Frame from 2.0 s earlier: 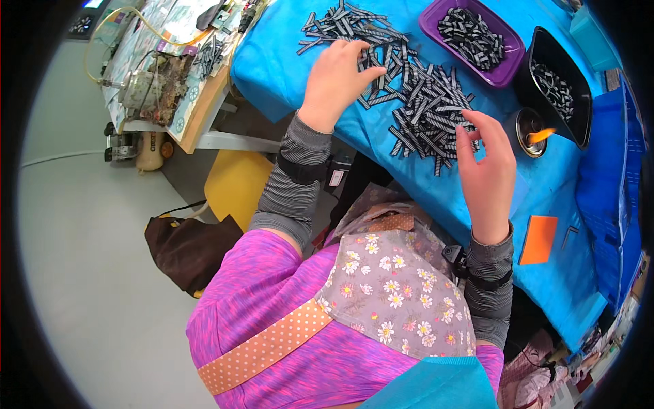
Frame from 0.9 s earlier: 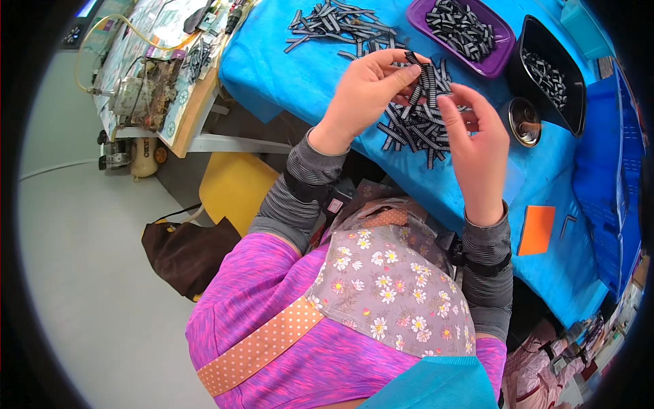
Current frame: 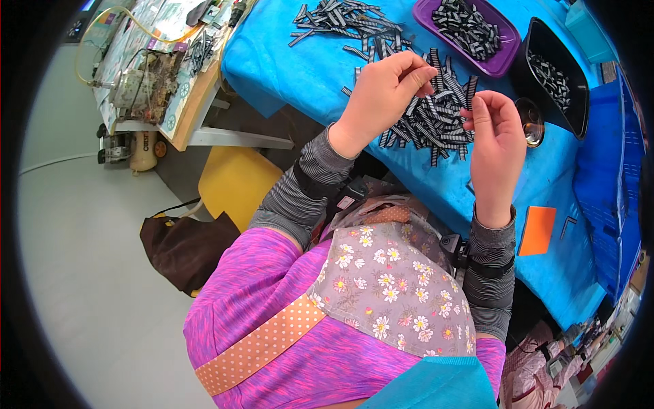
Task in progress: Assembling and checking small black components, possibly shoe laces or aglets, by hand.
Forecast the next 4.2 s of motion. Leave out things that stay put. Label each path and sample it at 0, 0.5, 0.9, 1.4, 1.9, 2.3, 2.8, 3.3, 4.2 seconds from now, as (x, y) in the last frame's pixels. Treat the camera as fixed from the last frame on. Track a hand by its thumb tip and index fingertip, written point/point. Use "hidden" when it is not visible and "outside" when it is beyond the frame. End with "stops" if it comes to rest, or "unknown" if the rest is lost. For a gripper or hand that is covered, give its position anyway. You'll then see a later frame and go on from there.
black and white striped ribbon piece: (471, 92) (465, 106) hidden hidden hidden hidden hidden hidden hidden
black and white striped ribbon piece: hidden hidden hidden (430, 53) (440, 47) (431, 42) (446, 75) (438, 70) (447, 86)
black and white striped ribbon piece: hidden hidden hidden hidden (428, 77) (425, 82) (448, 104) (453, 100) (453, 90)
left hand: (430, 71)/(429, 76) (421, 82)/(418, 69) (394, 58)/(378, 40) (410, 64)/(407, 62) (421, 61)/(422, 67) (413, 49)/(420, 64) (437, 81)/(441, 74) (441, 86)/(448, 85) (441, 96)/(443, 94)
right hand: (476, 98)/(472, 96) (456, 107)/(462, 103) (445, 116)/(448, 111) (446, 106)/(447, 94) (436, 104)/(441, 91) (432, 107)/(433, 101) (455, 99)/(446, 93) (460, 96)/(452, 93) (461, 92)/(461, 85)

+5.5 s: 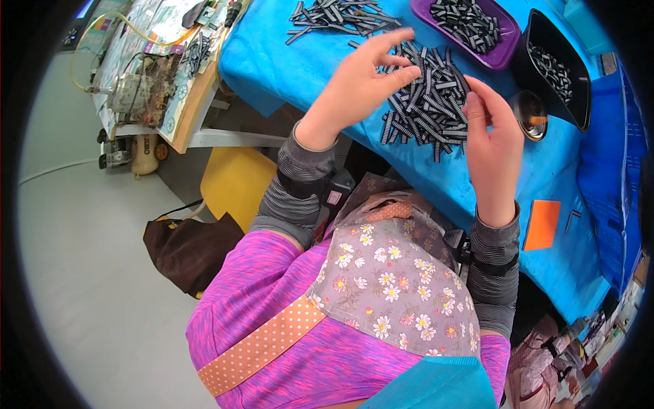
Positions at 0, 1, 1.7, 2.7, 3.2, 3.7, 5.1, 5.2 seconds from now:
black and white striped ribbon piece: hidden (416, 49) (442, 87) (417, 91) (418, 77) hidden hidden hidden
left hand: (399, 46)/(405, 38) (411, 57)/(413, 49) (444, 98)/(446, 83) (444, 69)/(449, 70) (429, 51)/(442, 51) (402, 44)/(400, 29) (365, 37)/(367, 26) (370, 46)/(369, 35)
right hand: (467, 97)/(468, 88) (450, 106)/(452, 96) (458, 98)/(464, 93) (472, 93)/(474, 87) (464, 97)/(470, 88) (446, 111)/(454, 106) (441, 137)/(448, 133) (437, 137)/(444, 132)

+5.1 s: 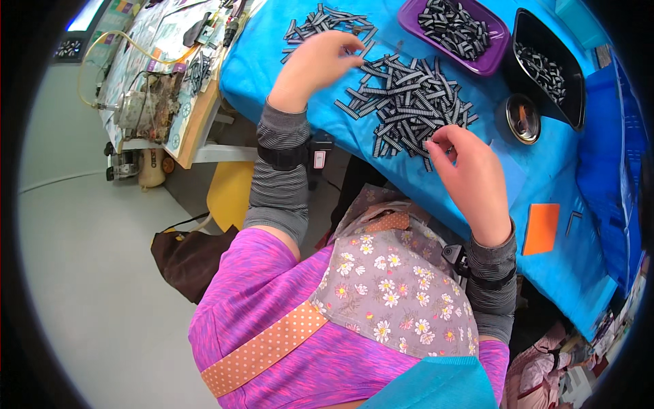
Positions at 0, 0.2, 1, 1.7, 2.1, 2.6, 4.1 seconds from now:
left hand: (357, 52)/(358, 41) (362, 60)/(361, 50) (379, 79)/(385, 69) (358, 54)/(346, 56) (390, 86)/(389, 75) (359, 33)/(350, 32) (191, 45)/(183, 44)
right hand: (432, 147)/(439, 143) (429, 148)/(435, 143) (460, 122)/(463, 110) (435, 135)/(439, 122) (428, 129)/(436, 98) (425, 141)/(427, 120) (418, 153)/(418, 134)

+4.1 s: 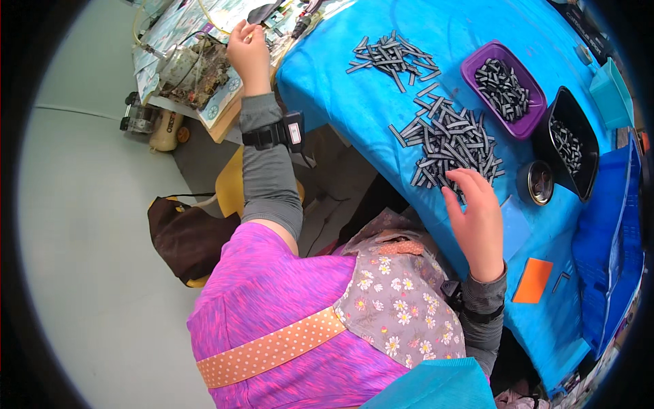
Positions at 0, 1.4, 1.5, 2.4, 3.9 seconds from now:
left hand: (258, 24)/(250, 21) (248, 64)/(237, 60) (258, 62)/(247, 59) (237, 53)/(244, 45) (376, 36)/(377, 34)
right hand: (448, 191)/(452, 174) (442, 201)/(443, 185) (441, 202)/(442, 186) (442, 204)/(443, 187) (437, 211)/(441, 198)

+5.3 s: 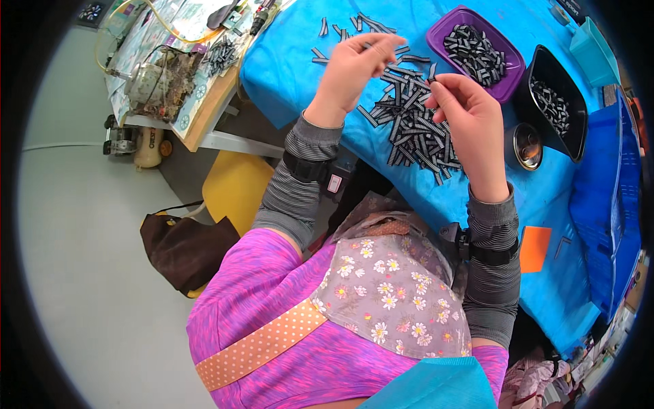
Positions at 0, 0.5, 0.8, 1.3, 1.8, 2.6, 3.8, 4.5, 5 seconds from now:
black and white striped ribbon piece: (431, 74) (437, 64) (415, 42) (417, 75) (432, 88) (456, 93) (447, 109) hidden hidden
left hand: (389, 39)/(400, 41) (435, 83)/(433, 86) (417, 54)/(424, 64) (420, 76)/(438, 65) (431, 78)/(451, 65) (446, 87)/(452, 90) (440, 55)/(465, 70) (387, 98)/(380, 78) (412, 87)/(413, 80)
right hand: (434, 83)/(428, 81) (435, 90)/(430, 85) (444, 97)/(442, 92) (466, 93)/(467, 84) (454, 100)/(457, 93) (463, 109)/(466, 111) (459, 120)/(464, 116) (448, 130)/(453, 125) (436, 113)/(442, 109)

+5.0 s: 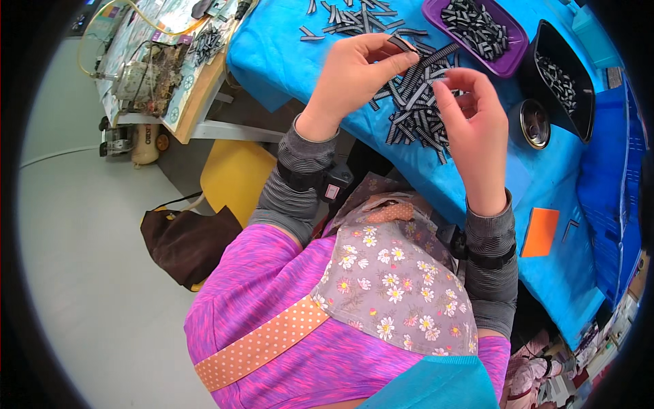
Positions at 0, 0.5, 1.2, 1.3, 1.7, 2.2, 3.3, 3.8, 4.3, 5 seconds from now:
black and white striped ribbon piece: (409, 59) (418, 72) (428, 70) (431, 75) (428, 59) (429, 74) (446, 72) (433, 63) (442, 58) hidden
black and white striped ribbon piece: (437, 56) (465, 78) (506, 76) (485, 76) (451, 70) (457, 70) (462, 77) (465, 78) (444, 85) (474, 80)
left hand: (409, 61)/(410, 54) (422, 67)/(425, 60) (433, 73)/(429, 63) (429, 70)/(426, 59) (438, 67)/(437, 63) (443, 73)/(442, 65) (450, 83)/(448, 59) (441, 74)/(438, 52) (435, 55)/(437, 44) (419, 36)/(432, 35)
right hand: (436, 88)/(443, 84) (480, 73)/(483, 71) (490, 78)/(498, 70) (481, 79)/(489, 68) (445, 83)/(452, 83) (460, 79)/(464, 80) (468, 79)/(470, 77) (472, 83)/(476, 76) (440, 92)/(448, 83) (467, 88)/(472, 76)

